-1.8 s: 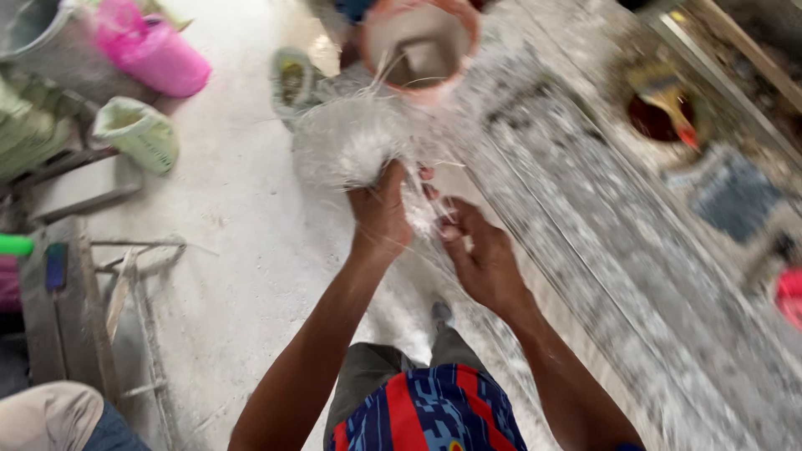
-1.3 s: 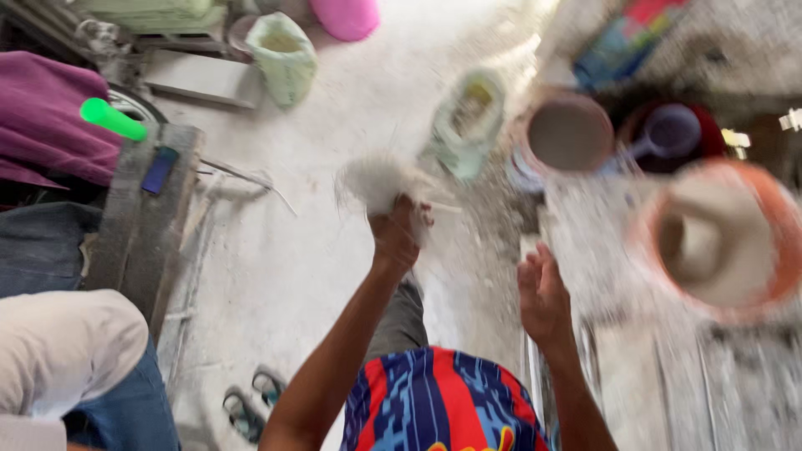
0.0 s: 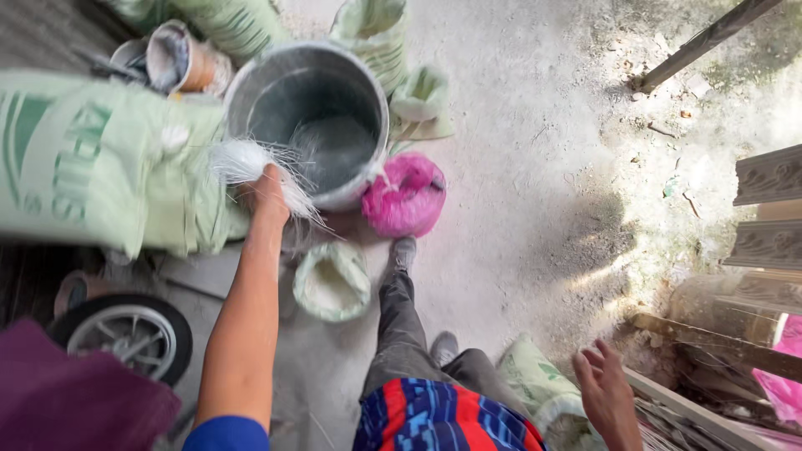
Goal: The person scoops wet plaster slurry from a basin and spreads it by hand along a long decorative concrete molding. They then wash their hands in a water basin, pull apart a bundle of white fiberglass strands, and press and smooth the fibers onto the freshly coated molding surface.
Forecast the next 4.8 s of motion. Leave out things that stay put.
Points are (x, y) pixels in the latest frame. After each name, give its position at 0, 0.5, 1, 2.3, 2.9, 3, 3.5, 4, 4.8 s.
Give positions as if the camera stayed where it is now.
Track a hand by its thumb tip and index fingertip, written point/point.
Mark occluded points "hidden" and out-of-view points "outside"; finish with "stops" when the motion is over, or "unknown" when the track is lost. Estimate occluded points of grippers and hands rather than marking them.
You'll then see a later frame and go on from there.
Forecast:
left hand: (278, 157)/(260, 159) (322, 164)/(290, 115) (284, 161)/(233, 126) outside outside outside outside outside outside
right hand: (574, 350)/(597, 334) (412, 218)/(421, 205) (290, 108)/(301, 81) outside outside outside outside outside outside

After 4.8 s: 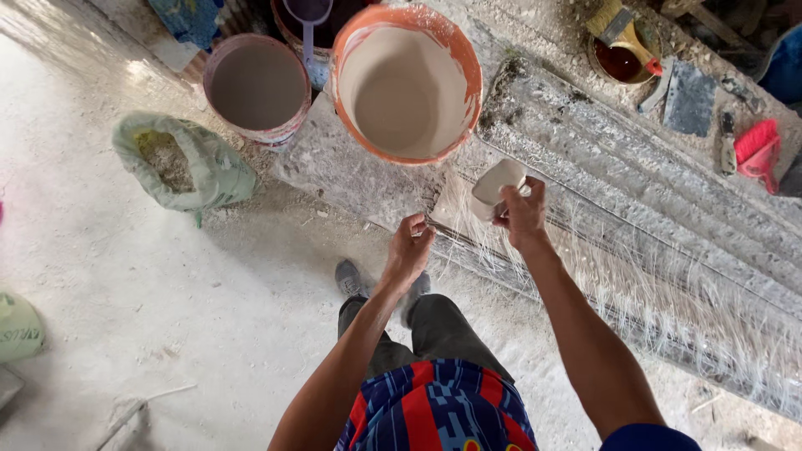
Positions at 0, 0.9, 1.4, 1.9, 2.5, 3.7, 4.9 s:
white plastic scoop: (499, 188) (540, 214) (683, 282) outside outside outside (469, 135)
left hand: (431, 225)/(418, 214) (489, 276)/(467, 264) (615, 319)/(586, 301) (718, 364)/(692, 346) outside/(781, 387) (791, 388)/(777, 392) (471, 254)/(450, 248)
right hand: (500, 178)/(521, 168) (539, 211)/(561, 183) (677, 283)/(699, 256) (800, 358)/outside outside outside (451, 170)/(468, 128)

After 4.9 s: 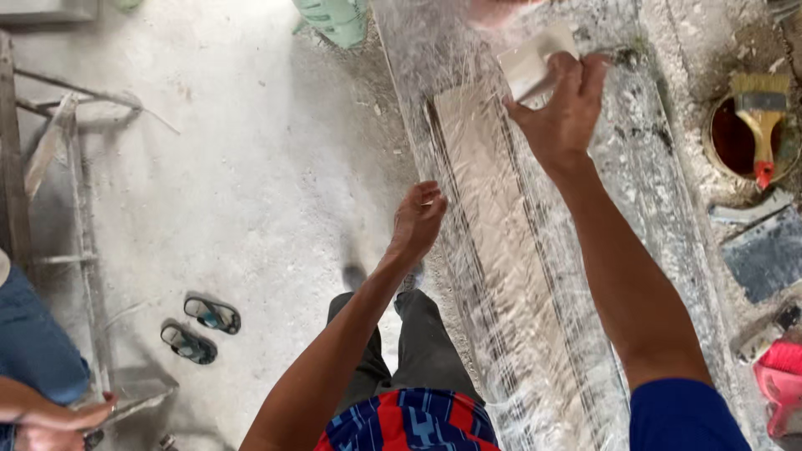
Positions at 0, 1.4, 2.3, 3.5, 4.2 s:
white plastic scoop: (539, 63) (488, 45) hidden outside outside
left hand: (443, 195)/(434, 183) (438, 103)/(433, 99) (430, 78)/(431, 75) (395, 77)/(397, 80) (375, 110)/(378, 112)
right hand: (496, 98)/(545, 56) (485, 79)/(557, 35) outside outside (449, 114)/(474, 68)

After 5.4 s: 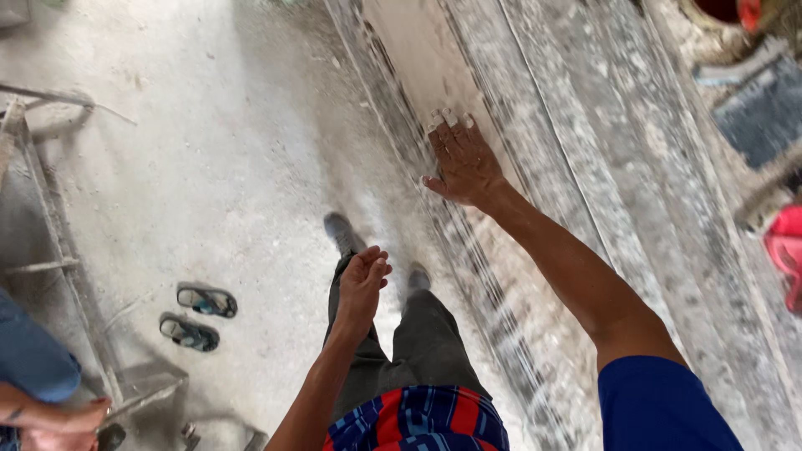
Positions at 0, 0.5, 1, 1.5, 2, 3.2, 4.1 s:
left hand: (381, 260)/(379, 248) (470, 397)/(465, 372) outside outside outside outside outside
right hand: (424, 173)/(433, 124) (516, 357)/(522, 311) outside outside outside outside outside

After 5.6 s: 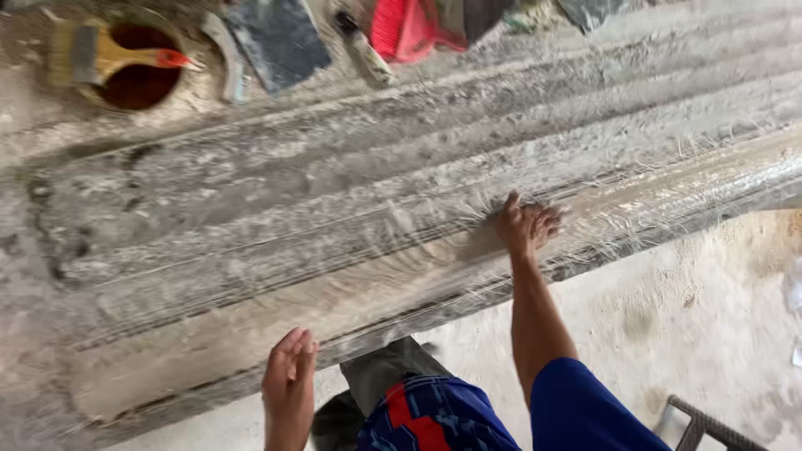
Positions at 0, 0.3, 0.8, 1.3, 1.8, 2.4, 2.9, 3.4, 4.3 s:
left hand: (307, 343)/(299, 326) (221, 364)/(222, 343) outside/(51, 438) outside/(50, 450) outside/(85, 446) outside outside outside outside/(119, 444)
right hand: (515, 196)/(554, 206) (420, 219)/(463, 231) (212, 298)/(272, 291) (119, 389)/(142, 379) (118, 338)/(133, 330) (202, 357)/(171, 342) (136, 370)/(134, 328) (334, 292)/(349, 266) (188, 297)/(196, 295)

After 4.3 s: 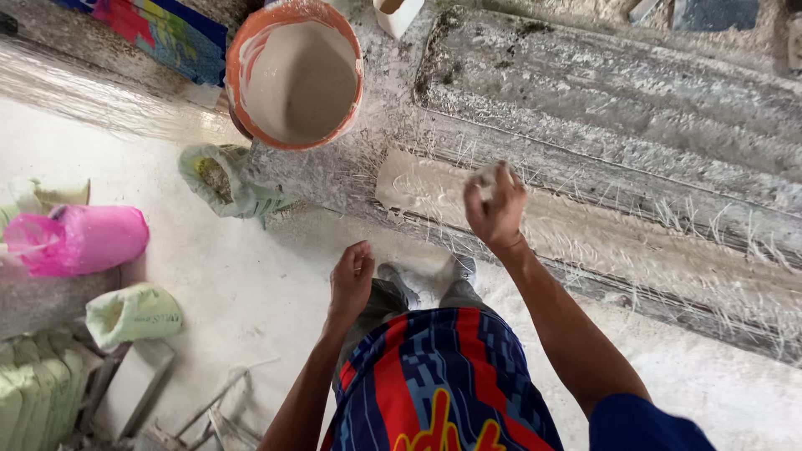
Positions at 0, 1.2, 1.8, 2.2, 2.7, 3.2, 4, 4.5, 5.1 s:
left hand: (373, 256)/(368, 246) (375, 218)/(379, 212) (372, 241)/(392, 232) (456, 257)/(462, 246) (364, 232)/(377, 234) (413, 243)/(433, 250) (616, 317)/(618, 312) (566, 303)/(574, 298) (705, 352)/(714, 354)
right hand: (474, 178)/(479, 181) (374, 251)/(383, 241) (422, 273)/(440, 264) (409, 283)/(431, 276) (378, 256)/(396, 244) (432, 262)/(457, 259) (613, 317)/(622, 313) (577, 323)/(601, 316) (714, 377)/(751, 372)

